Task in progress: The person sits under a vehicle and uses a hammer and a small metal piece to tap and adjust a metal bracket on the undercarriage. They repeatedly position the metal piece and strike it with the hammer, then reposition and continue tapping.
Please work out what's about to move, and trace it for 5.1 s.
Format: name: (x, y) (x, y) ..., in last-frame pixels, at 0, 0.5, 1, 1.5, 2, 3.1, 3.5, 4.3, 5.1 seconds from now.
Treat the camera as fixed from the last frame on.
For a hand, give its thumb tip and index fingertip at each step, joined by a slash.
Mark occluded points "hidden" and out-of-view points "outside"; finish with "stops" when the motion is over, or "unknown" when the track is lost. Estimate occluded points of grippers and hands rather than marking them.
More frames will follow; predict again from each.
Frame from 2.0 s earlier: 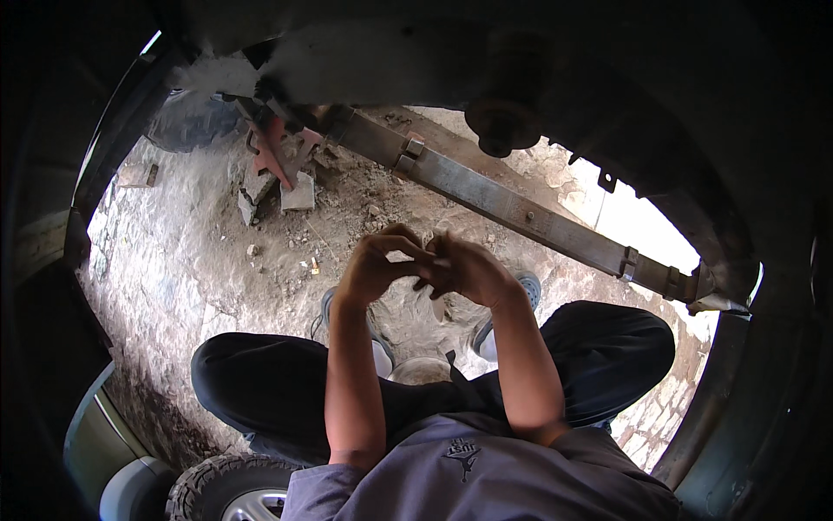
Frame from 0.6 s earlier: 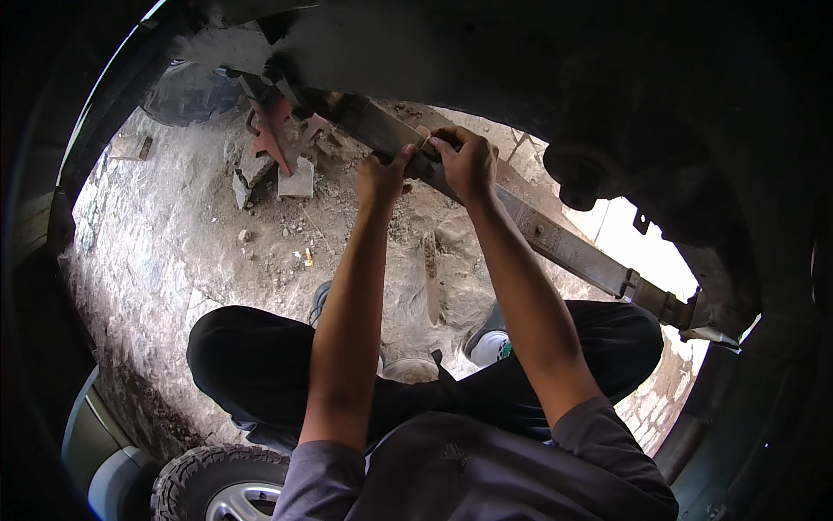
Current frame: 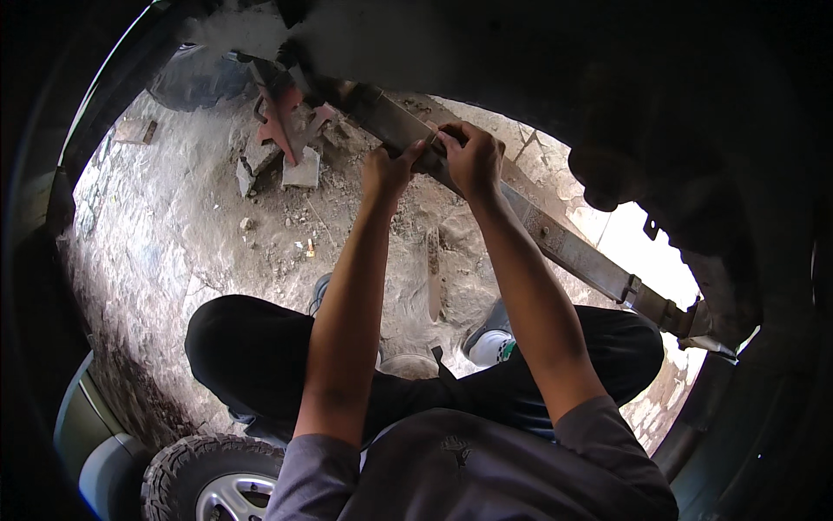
small flat rusty metal piece: (442, 137) (449, 146) (450, 138) (453, 145) (461, 150) (450, 141) (457, 143) (446, 140) (450, 135)
right hand: (439, 133)/(441, 128) (440, 142)/(445, 136) (443, 137)/(450, 127) (446, 146)/(451, 133) (448, 147)/(453, 141) (446, 141)/(452, 136) (450, 144)/(452, 137) (443, 138)/(444, 132) (446, 133)/(448, 128)

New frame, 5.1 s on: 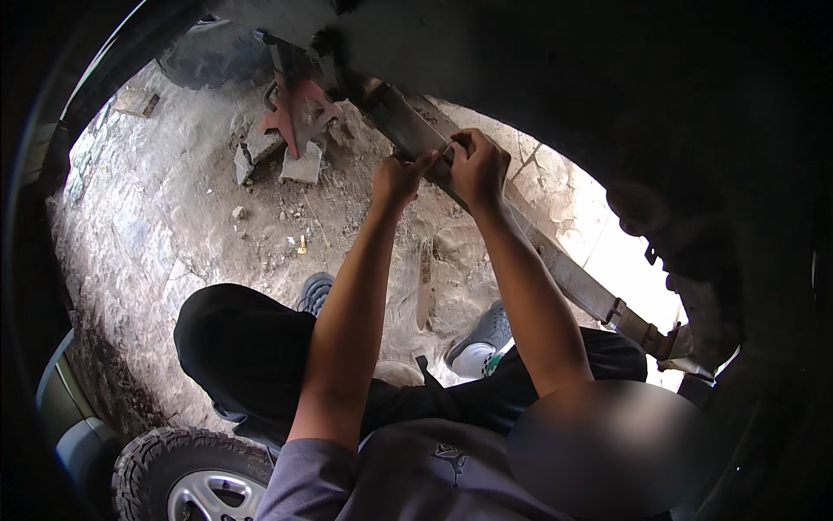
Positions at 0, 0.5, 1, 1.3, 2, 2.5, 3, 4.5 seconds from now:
small flat rusty metal piece: (459, 148) (453, 160) (451, 163) (449, 167) (451, 232) (451, 273) (411, 284) hidden
left hand: (437, 153)/(423, 168) (430, 153)/(416, 169) (435, 154)/(422, 170) (433, 154)/(421, 167) (433, 154)/(406, 170) (442, 262)/(447, 261) (413, 278)/(404, 263) (428, 256)/(430, 248)
right hand: (456, 146)/(458, 141) (451, 155)/(453, 149) (452, 156)/(452, 151) (449, 160)/(449, 153) (476, 220)/(484, 215) (468, 261)/(460, 258) (418, 280)/(416, 265) (453, 164)/(453, 150)

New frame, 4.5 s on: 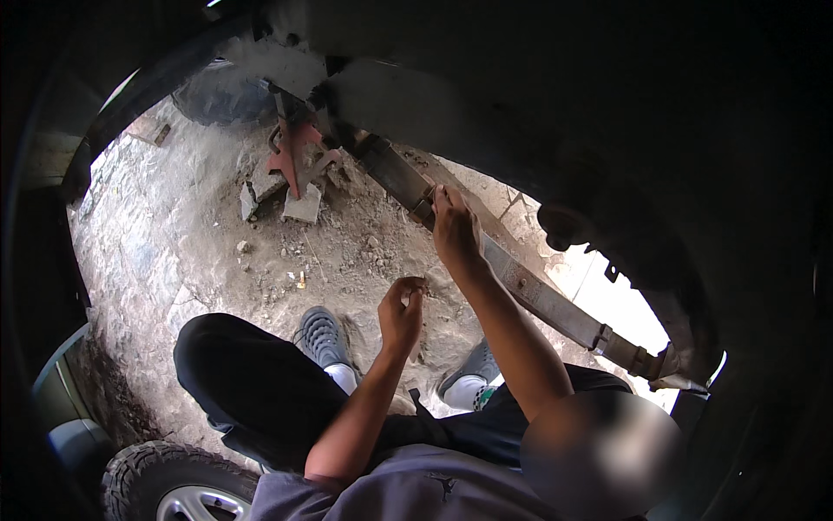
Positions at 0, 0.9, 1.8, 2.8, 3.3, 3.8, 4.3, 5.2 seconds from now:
small flat rusty metal piece: hidden hidden hidden (448, 205) (416, 271) (440, 236) (456, 212) (454, 197)
left hand: (417, 290)/(420, 282) (404, 182)/(389, 188) (401, 185)/(404, 200) (403, 181)/(407, 228) (408, 266)/(415, 267) (423, 204)/(421, 207) (405, 192)/(392, 199) (409, 186)/(399, 207)
right hand: (439, 204)/(440, 191) (439, 208)/(440, 192) (438, 220)/(440, 199) (451, 217)/(443, 198) (413, 292)/(423, 261) (440, 247)/(442, 232) (462, 198)/(455, 202) (438, 193)/(451, 192)

